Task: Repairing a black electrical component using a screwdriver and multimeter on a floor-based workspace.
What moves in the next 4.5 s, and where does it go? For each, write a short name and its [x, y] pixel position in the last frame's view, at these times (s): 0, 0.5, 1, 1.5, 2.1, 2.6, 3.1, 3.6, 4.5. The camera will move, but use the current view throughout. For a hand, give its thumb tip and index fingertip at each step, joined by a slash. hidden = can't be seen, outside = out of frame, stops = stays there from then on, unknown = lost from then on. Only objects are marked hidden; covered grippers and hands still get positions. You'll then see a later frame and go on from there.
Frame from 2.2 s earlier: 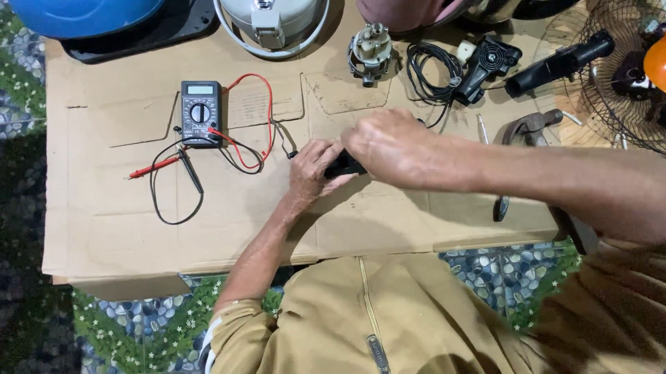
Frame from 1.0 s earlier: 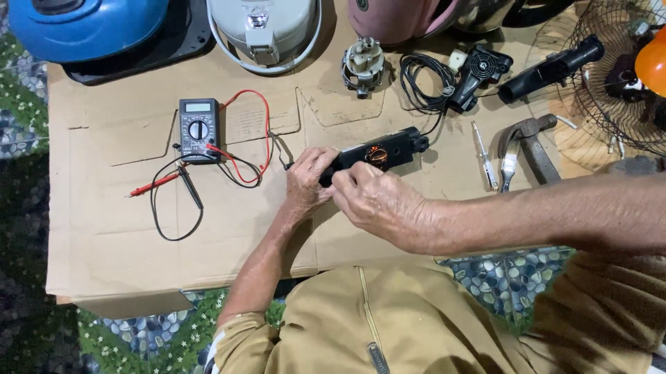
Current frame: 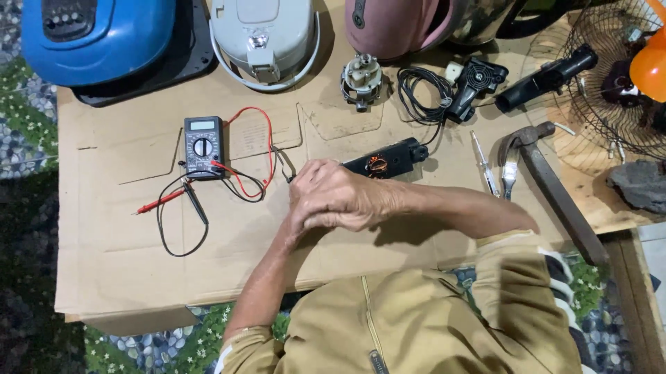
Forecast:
black plastic fan neck with orange-marked dial: [369, 166] [361, 172] [364, 165] [376, 161] [370, 155] [357, 160] stops
black-handled screwdriver: hidden [356, 176] [342, 168] [344, 164] [356, 183] [367, 176] [356, 175] [355, 177] [354, 171]
left hand: [339, 185]/[337, 167] [349, 193]/[334, 176] [348, 193]/[334, 175] [346, 192]/[334, 172] [343, 180]/[339, 166] [344, 185]/[337, 161] [345, 185]/[339, 153] stops
right hand: [303, 226]/[292, 235] [332, 173]/[327, 185] [326, 192]/[341, 198] [339, 162]/[332, 171] [348, 197]/[325, 198] [363, 183]/[341, 183] [348, 185]/[337, 173] [342, 185]/[335, 170] [339, 173]/[342, 160]

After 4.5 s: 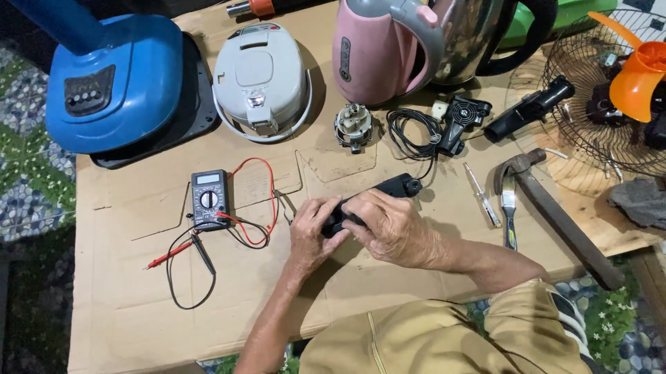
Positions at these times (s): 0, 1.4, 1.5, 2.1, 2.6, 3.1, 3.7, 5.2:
black-handled screwdriver: [354, 218] hidden hidden [370, 224] [357, 189] [355, 192] hidden hidden
right hand: [340, 221]/[341, 208] [360, 235]/[340, 233] [355, 233]/[337, 229] [358, 230]/[348, 229] [341, 195]/[336, 173] [343, 198]/[338, 182] [353, 224]/[332, 222] [350, 227]/[331, 221]

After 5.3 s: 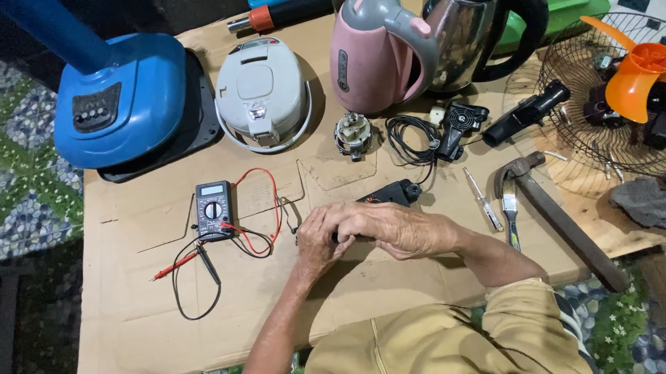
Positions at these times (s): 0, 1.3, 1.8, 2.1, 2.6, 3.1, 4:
black plastic fan neck with orange-marked dial: [365, 202] [357, 220] [352, 221] stops
black-handled screwdriver: [362, 237] [359, 213] [364, 203] [366, 205] [354, 221] [352, 223] [356, 211]
right hand: [349, 236]/[331, 233] [357, 221]/[342, 207] [350, 218]/[349, 191] [353, 215]/[354, 195] [348, 228]/[342, 215] [350, 228]/[344, 217] [352, 220]/[352, 203]

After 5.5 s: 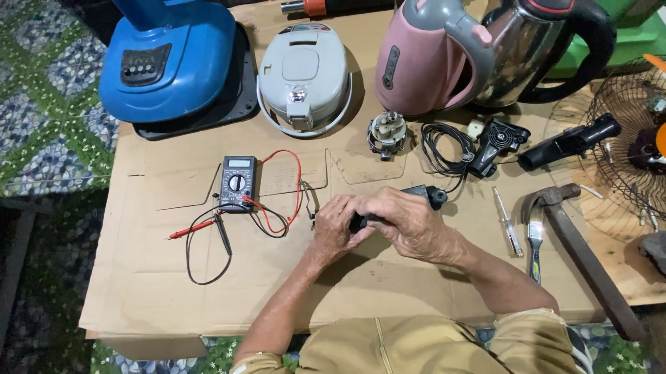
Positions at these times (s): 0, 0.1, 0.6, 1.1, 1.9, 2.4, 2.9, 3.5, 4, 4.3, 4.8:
black plastic fan neck with orange-marked dial: [364, 213] [364, 214] [364, 213] [375, 212] [383, 208] stops
black-handled screwdriver: [373, 218] [372, 218] [379, 213] [405, 202] [427, 193] [455, 174] [455, 192] [439, 218] [446, 218] [457, 175] [414, 208]
left hand: [374, 224]/[364, 204] [373, 224]/[365, 202] [374, 225]/[366, 199] [376, 224]/[367, 198] [380, 224]/[373, 196] [388, 223]/[380, 196] stops
right hand: [366, 222]/[357, 207] [366, 222]/[357, 207] [366, 217]/[365, 204] [394, 207]/[394, 191] [411, 198]/[412, 181] [446, 174]/[451, 156] [443, 194]/[448, 178] [435, 230]/[437, 223] [437, 221]/[440, 214] [447, 170]/[456, 163] [413, 209]/[412, 201]

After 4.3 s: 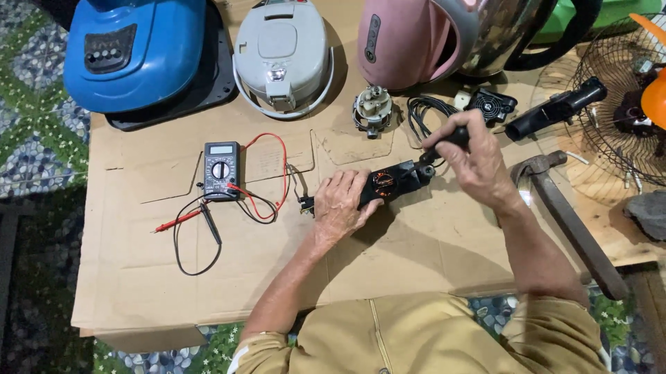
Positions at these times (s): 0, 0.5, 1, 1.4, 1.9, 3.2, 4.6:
black-handled screwdriver: [443, 146] [401, 183] [411, 175] [419, 167] [428, 150] hidden [403, 176]
right hand: [433, 141]/[442, 133] [400, 184]/[399, 176] [391, 194]/[389, 191] [406, 171]/[407, 161] [414, 159]/[414, 139] [372, 192]/[371, 172] [397, 178]/[397, 160]

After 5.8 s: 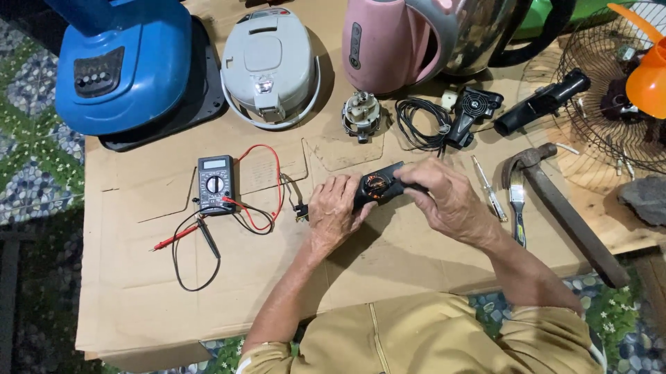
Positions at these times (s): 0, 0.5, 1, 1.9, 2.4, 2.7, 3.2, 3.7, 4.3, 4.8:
black-handled screwdriver: [414, 186] [427, 191] [429, 192] [386, 174] [395, 171] [404, 172] [425, 176] [403, 184] [413, 182] [390, 181]
left hand: [369, 204]/[359, 176] [369, 204]/[357, 175] [393, 195]/[378, 165] [389, 202]/[377, 176] [381, 203]/[372, 174] stops
right hand: [400, 188]/[399, 175] [417, 190]/[427, 184] [415, 190]/[425, 185] [379, 182]/[371, 163] [381, 176]/[381, 157] [388, 164]/[396, 147] [410, 179]/[425, 163] [391, 190]/[397, 175] [393, 182]/[406, 172] [379, 184]/[380, 164]

